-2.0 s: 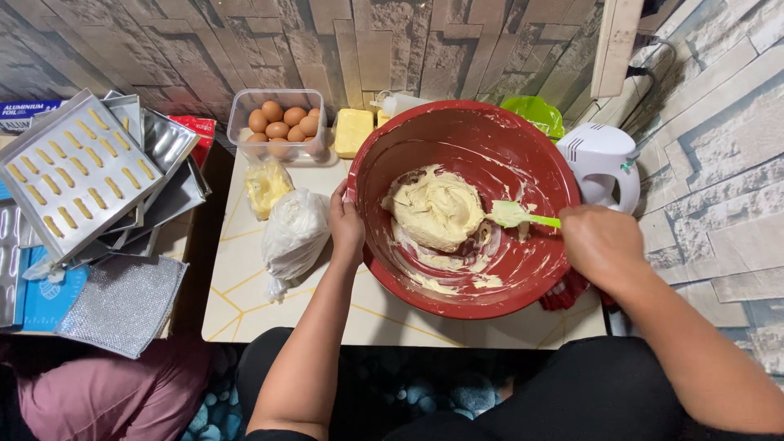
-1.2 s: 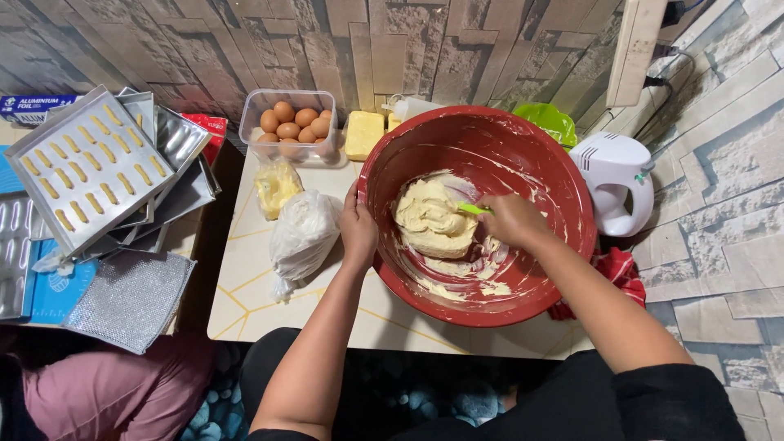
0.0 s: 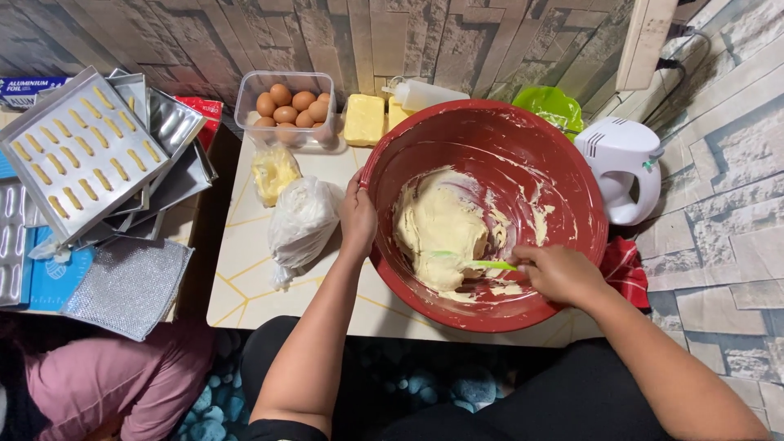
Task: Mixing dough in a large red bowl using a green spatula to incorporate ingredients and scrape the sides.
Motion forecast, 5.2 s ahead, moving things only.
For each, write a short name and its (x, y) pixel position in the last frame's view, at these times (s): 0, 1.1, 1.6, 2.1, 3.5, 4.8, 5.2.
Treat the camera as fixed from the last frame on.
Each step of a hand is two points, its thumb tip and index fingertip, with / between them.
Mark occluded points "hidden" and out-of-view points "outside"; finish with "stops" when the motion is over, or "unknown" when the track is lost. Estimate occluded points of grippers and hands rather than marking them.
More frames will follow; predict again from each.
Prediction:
green spatula: (475, 263) (509, 192) (458, 193) (479, 255) (523, 197) (502, 180) (456, 212)
right hand: (521, 268)/(508, 260) (544, 211)/(530, 200) (484, 206)/(475, 201) (543, 282)/(518, 272) (568, 229)/(553, 216) (532, 208)/(519, 199) (488, 227)/(472, 222)

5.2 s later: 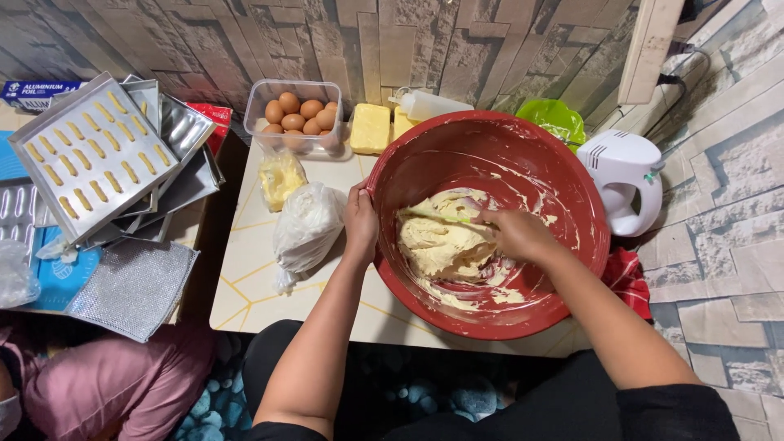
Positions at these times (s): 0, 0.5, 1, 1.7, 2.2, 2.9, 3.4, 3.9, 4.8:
green spatula: (459, 220) (524, 215) (491, 233) (464, 268) (464, 255) (511, 200) (529, 253) (455, 271) (502, 220)
pale yellow dough: (446, 238) (451, 236) (446, 239) (438, 240) (441, 235) (449, 232) (436, 230) (433, 223) (444, 211)
left hand: (361, 190)/(372, 178) (361, 194)/(372, 180) (353, 194)/(365, 184) (355, 193)/(364, 181) (361, 192)/(371, 181) (370, 218)/(369, 207) (355, 200)/(361, 186) stops
right hand: (491, 235)/(475, 231) (571, 236)/(554, 222) (516, 243)/(508, 242) (481, 276)/(476, 273) (492, 267)/(484, 263) (541, 224)/(530, 224) (561, 258)/(561, 260) (466, 291)/(462, 279) (513, 225)/(517, 231)

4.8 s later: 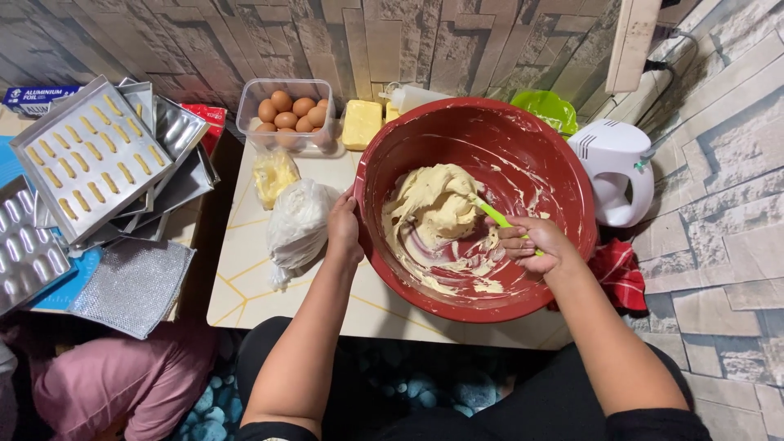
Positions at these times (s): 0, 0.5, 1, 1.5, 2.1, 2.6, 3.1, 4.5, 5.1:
green spatula: (491, 213) (488, 207) (510, 204) (536, 211) (476, 235) (457, 248) (474, 217) (505, 185) (439, 196)
left hand: (351, 197)/(356, 182) (354, 194)/(358, 185) (353, 190)/(359, 183) (361, 179)/(362, 164) (354, 183)/(358, 168) (352, 186)/(358, 173) (353, 188)/(359, 173) (355, 194)/(358, 167) (353, 190)/(357, 164)
right hand: (503, 217)/(506, 224) (510, 239)/(508, 224) (541, 223)/(530, 212) (569, 230)/(562, 229) (497, 242)/(486, 240) (475, 252)/(461, 247) (508, 232)/(493, 227) (529, 204)/(526, 195) (465, 207)/(459, 207)

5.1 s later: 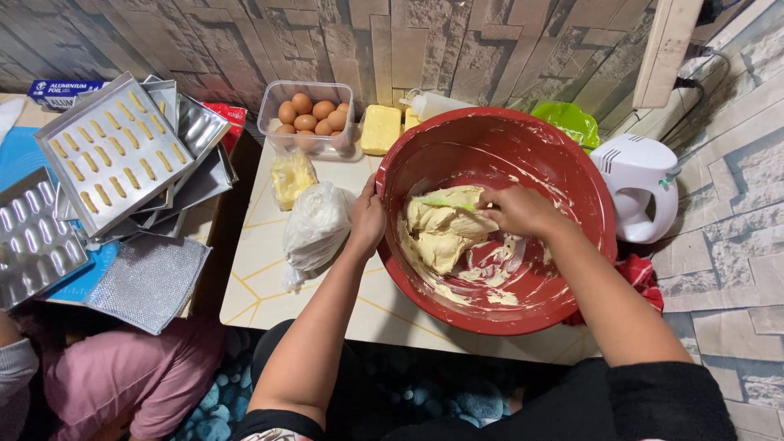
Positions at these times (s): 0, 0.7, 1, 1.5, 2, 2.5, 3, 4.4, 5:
green spatula: (459, 205) (552, 225) (524, 208) (461, 212) (469, 261) (523, 231) (461, 246) (470, 190) (450, 263)
left hand: (374, 196)/(379, 170) (379, 212)/(367, 191) (379, 223)/(369, 197) (368, 204)/(364, 177) (370, 210)/(365, 189) (378, 229)/(370, 215) (379, 209)/(371, 188) (376, 196)/(378, 171) (376, 191)/(383, 166)
right hand: (485, 217)/(479, 217) (591, 252)/(590, 248) (549, 222)/(544, 224) (479, 233)/(470, 223) (535, 285)/(523, 276) (553, 247)/(543, 245) (491, 277)/(481, 266) (502, 200)/(494, 194) (506, 271)/(484, 263)

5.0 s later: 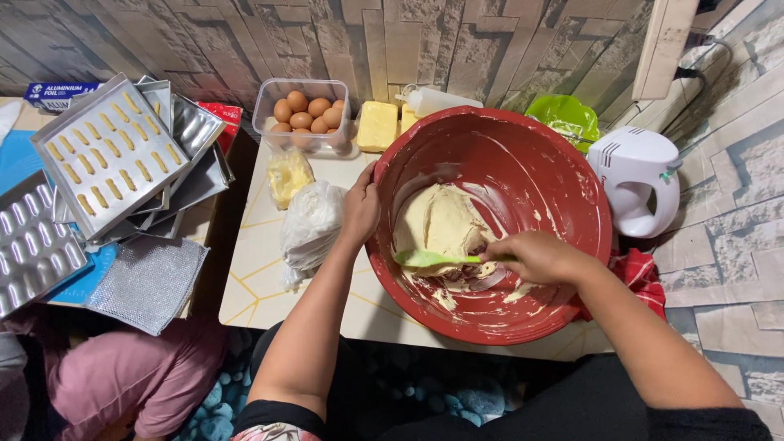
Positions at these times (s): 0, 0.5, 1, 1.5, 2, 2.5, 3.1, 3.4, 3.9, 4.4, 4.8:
green spatula: (446, 260) (527, 226) (485, 184) (460, 199) (470, 265) (515, 261) (504, 195) (476, 197) (446, 221) (490, 234) (505, 193)
pale yellow dough: (441, 227) (442, 231) (444, 228) (447, 238) stops
left hand: (371, 188)/(378, 163) (365, 205)/(360, 188) (374, 201)/(367, 184) (377, 180)/(383, 166) (379, 178)/(386, 167) (363, 197)/(376, 191) (373, 224)/(373, 198) (372, 212)/(375, 186) (378, 186)/(389, 163) (370, 195)/(375, 180) (369, 213)/(373, 190)
right hand: (502, 267)/(481, 259) (577, 242)/(561, 237) (516, 191)/(507, 186) (492, 200)/(479, 199) (520, 293)/(498, 281) (589, 295)/(564, 270) (529, 223)/(519, 209) (510, 218)/(498, 205) (491, 219)/(475, 216) (553, 251)/(537, 243) (540, 211)/(531, 203)

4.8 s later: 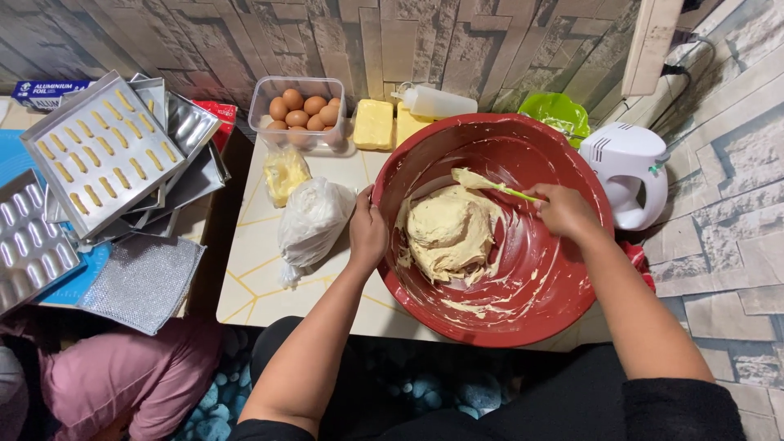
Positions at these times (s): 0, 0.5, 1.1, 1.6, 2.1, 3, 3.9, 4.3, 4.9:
large red mixing bowl: (492, 229) (492, 223) (490, 223) (491, 222) (492, 225) (488, 222) (493, 224) (494, 225) (488, 248)
green spatula: (501, 189) (464, 187) (451, 248) (479, 211) (452, 203) (521, 225) (470, 220) (484, 257) (481, 287)
pale yellow dough: (450, 232) (448, 226) (451, 223) (450, 227) (448, 228) (450, 226) (450, 234) (456, 237) (453, 264)
left hand: (369, 209)/(373, 186) (370, 186)/(379, 166) (370, 187)/(378, 169) (370, 188)/(377, 171) (370, 188)/(378, 170) (368, 188)/(374, 172) (373, 194)/(381, 171) (373, 198)/(381, 173) (361, 254)/(365, 228)
right hand: (536, 205)/(527, 198) (494, 192)/(484, 188) (495, 271)/(487, 267) (527, 218)/(521, 215) (487, 202)/(479, 197) (572, 249)/(562, 233) (498, 250)/(488, 237) (522, 297)/(512, 282) (521, 332)/(507, 311)

